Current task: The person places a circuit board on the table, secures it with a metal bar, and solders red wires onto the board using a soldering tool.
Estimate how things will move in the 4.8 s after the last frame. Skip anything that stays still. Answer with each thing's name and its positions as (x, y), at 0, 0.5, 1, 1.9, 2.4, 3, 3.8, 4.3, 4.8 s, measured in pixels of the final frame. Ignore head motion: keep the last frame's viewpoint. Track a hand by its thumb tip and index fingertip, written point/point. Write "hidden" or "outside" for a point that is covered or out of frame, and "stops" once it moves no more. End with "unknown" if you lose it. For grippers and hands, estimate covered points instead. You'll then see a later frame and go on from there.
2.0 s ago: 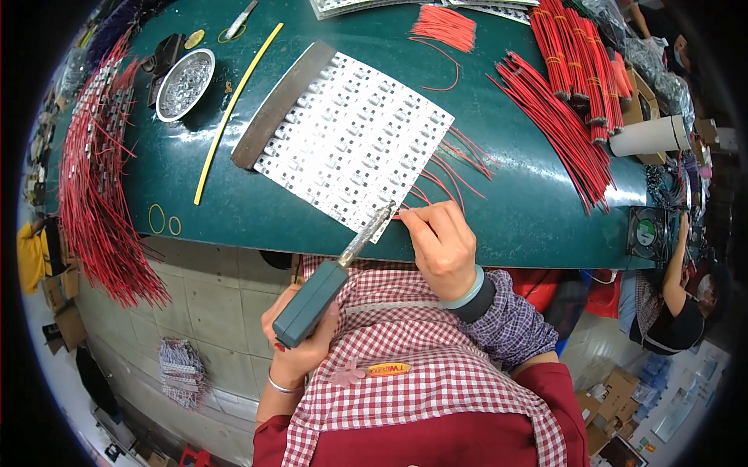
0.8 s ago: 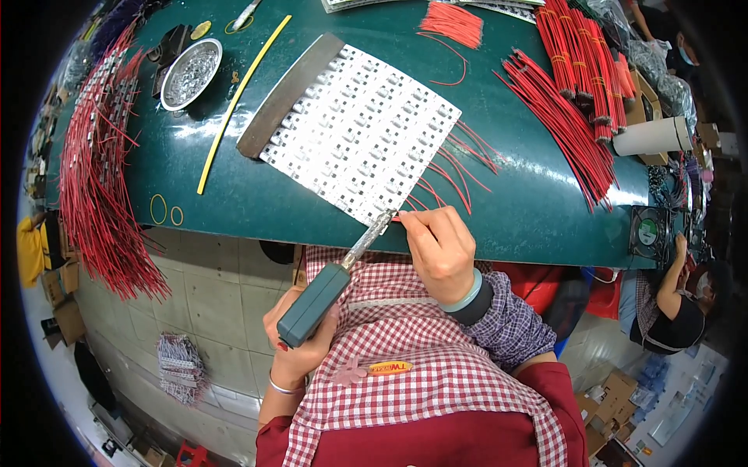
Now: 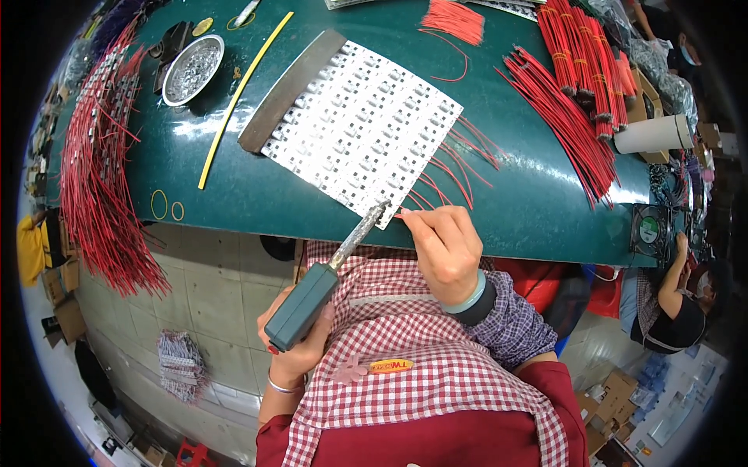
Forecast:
dark green soldering gun: (314, 291) (321, 291) (325, 291) (313, 301) (319, 302) (311, 308) (318, 307) (306, 309) (317, 308)
single red wire: (399, 216) (396, 215) (398, 213) (389, 226) stops
left hand: (326, 311)/(317, 297) (329, 312)/(322, 298) (329, 308)/(323, 299) (324, 320)/(314, 306) (327, 319)/(320, 312) (323, 326)/(313, 313) (326, 324)/(319, 319) (321, 325)/(311, 314) (325, 323)/(319, 315)
right hand: (418, 230)/(413, 210) (414, 229)/(407, 213) (416, 229)/(409, 213) (407, 241)/(398, 225) (408, 240)/(399, 223) (406, 240)/(397, 224) (403, 243)/(397, 232) stops

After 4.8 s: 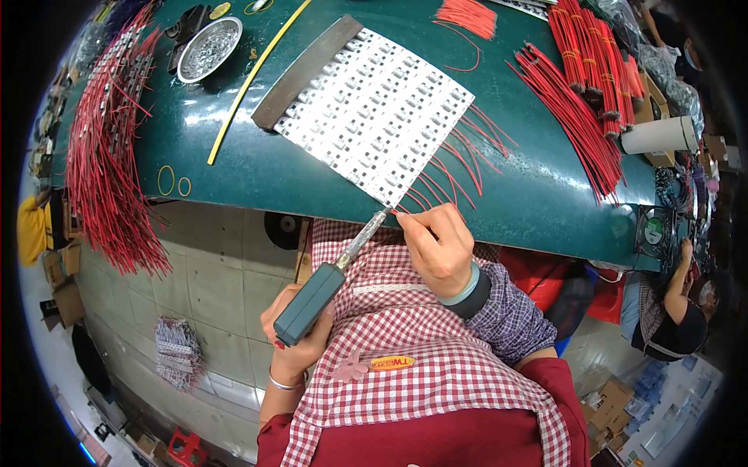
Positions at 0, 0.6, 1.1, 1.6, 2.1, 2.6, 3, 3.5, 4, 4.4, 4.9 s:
dark green soldering gun: (320, 291) (304, 285) (292, 250) (282, 234) (292, 196) (286, 182) (262, 153) (255, 161) (273, 158) (278, 156) (282, 151)
single red wire: (395, 212) (398, 213) (416, 224) stops
left hand: (327, 306)/(321, 298) (323, 299)/(311, 286) (315, 271)/(297, 246) (305, 253)/(286, 232) (317, 218)/(297, 194) (313, 204)/(293, 182) (287, 194)/(290, 181) (287, 186)/(267, 161) (302, 185)/(280, 160) (311, 187)/(285, 161) (314, 182)/(289, 159)
right hand: (409, 226)/(405, 215) (409, 225)/(408, 216) (469, 155)/(470, 153) (459, 50)/(457, 40) (444, 46)/(451, 40) (437, 29)/(446, 23) (471, 23)/(472, 18) (456, 16)/(454, 18) (459, 15)/(461, 14) (462, 18)/(461, 13) (469, 13)/(462, 8)

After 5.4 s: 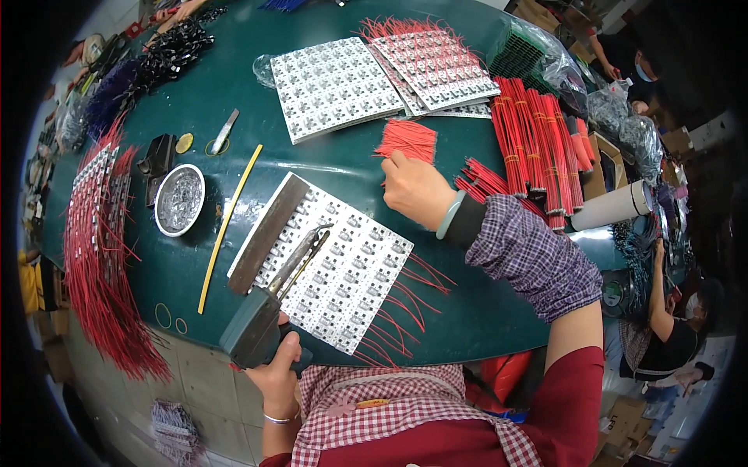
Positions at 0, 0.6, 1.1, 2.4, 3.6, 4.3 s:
dark green soldering gun: (262, 313) (267, 316) (314, 302) (324, 303) (297, 278) (307, 278)
small bunch of short red wires: (385, 182) (396, 213) (393, 244) (391, 244) (395, 244) (397, 248)
left hand: (292, 336)/(268, 310) (299, 338)/(275, 312) (334, 326)/(320, 312) (341, 323)/(331, 319) (326, 305)/(318, 292) (333, 299)/(326, 283)
right hand: (403, 195)/(407, 193) (409, 223)/(403, 214) (412, 252)/(401, 241) (404, 254)/(396, 241) (410, 254)/(400, 242) (414, 255)/(401, 243)

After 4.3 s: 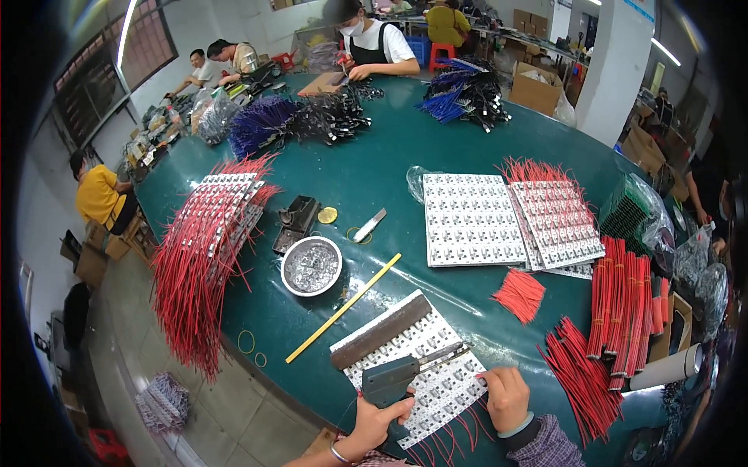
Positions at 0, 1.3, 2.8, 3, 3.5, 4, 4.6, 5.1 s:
dark green soldering gun: (397, 375) (398, 374) (382, 336) (373, 330) (395, 332) (392, 332) (386, 334) (390, 340)
left hand: (412, 399)/(411, 385) (413, 399)/(412, 385) (369, 366)/(361, 379) (356, 358)/(353, 373) (384, 389)/(383, 381) (380, 380)/(385, 375) (386, 375)/(384, 363) (391, 374)/(384, 358)
right hand: (491, 385)/(485, 373) (491, 381)/(488, 376) (465, 375)/(471, 371) (458, 374)/(465, 366) (457, 372)/(463, 366) (459, 370)/(465, 366) stops

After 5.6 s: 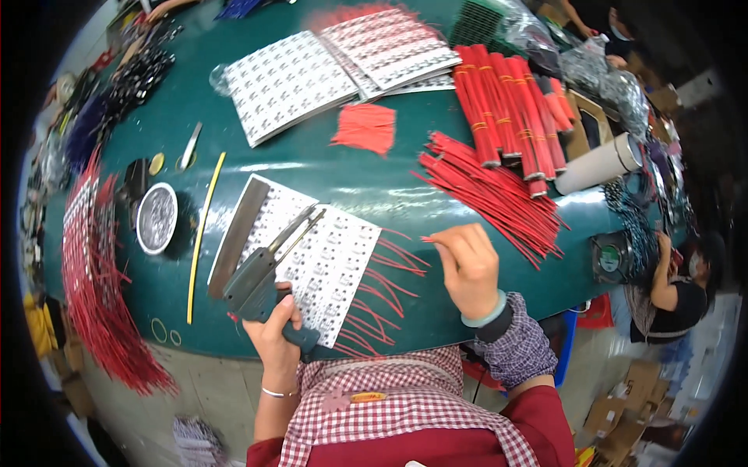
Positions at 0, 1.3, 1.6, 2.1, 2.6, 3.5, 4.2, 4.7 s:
dark green soldering gun: (259, 276) (300, 299) (301, 300) (287, 305) (284, 311) (298, 313) (289, 319) (293, 318)
small bunch of short red wires: (427, 239) (357, 242) (358, 242) (357, 242) (380, 258) (355, 251) stops
left hand: (288, 298)/(277, 282) (309, 320)/(302, 311) (309, 320)/(301, 312) (301, 322)/(292, 311) (301, 332)/(291, 324) (307, 331)/(299, 321) (302, 335)/(292, 322) (303, 337)/(294, 324)
right hand: (442, 244)/(439, 238) (371, 254)/(364, 243) (370, 254)/(364, 243) (368, 255)/(365, 242) (398, 267)/(390, 254) (374, 258)/(364, 246) (370, 262)/(363, 249) (369, 267)/(357, 255)

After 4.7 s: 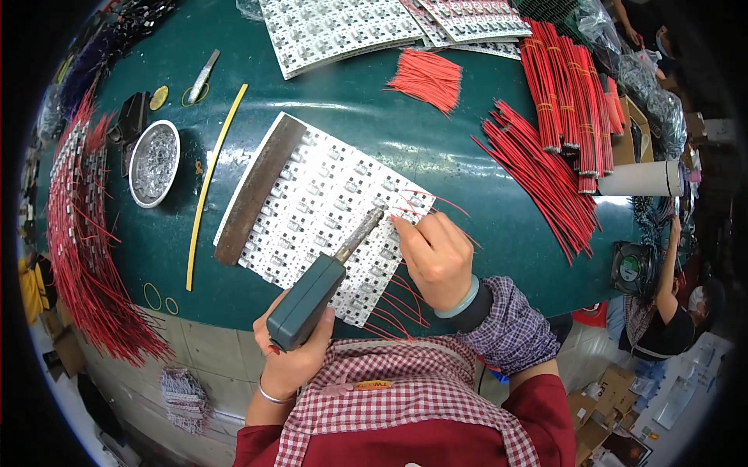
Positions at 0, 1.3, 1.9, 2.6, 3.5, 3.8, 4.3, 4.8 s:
dark green soldering gun: (317, 288) (319, 288) (321, 287) (304, 292) (315, 297) (319, 298) (310, 302) (308, 305)
small bunch of short red wires: (394, 218) (395, 219) (394, 218) (424, 240) (389, 226) (388, 227) (389, 227) (388, 236)
left hand: (328, 311)/(319, 296) (328, 310)/(320, 301) (331, 309)/(323, 302) (326, 320)/(317, 312) (326, 319)/(318, 312) (328, 320)/(322, 317) (323, 324)/(313, 315) (321, 323)/(311, 317)
right hand: (409, 234)/(401, 220) (408, 238)/(399, 221) (408, 236)/(400, 220) (442, 254)/(434, 242) (409, 233)/(399, 226) (414, 236)/(400, 227) (411, 236)/(399, 228) (401, 251)/(396, 241)

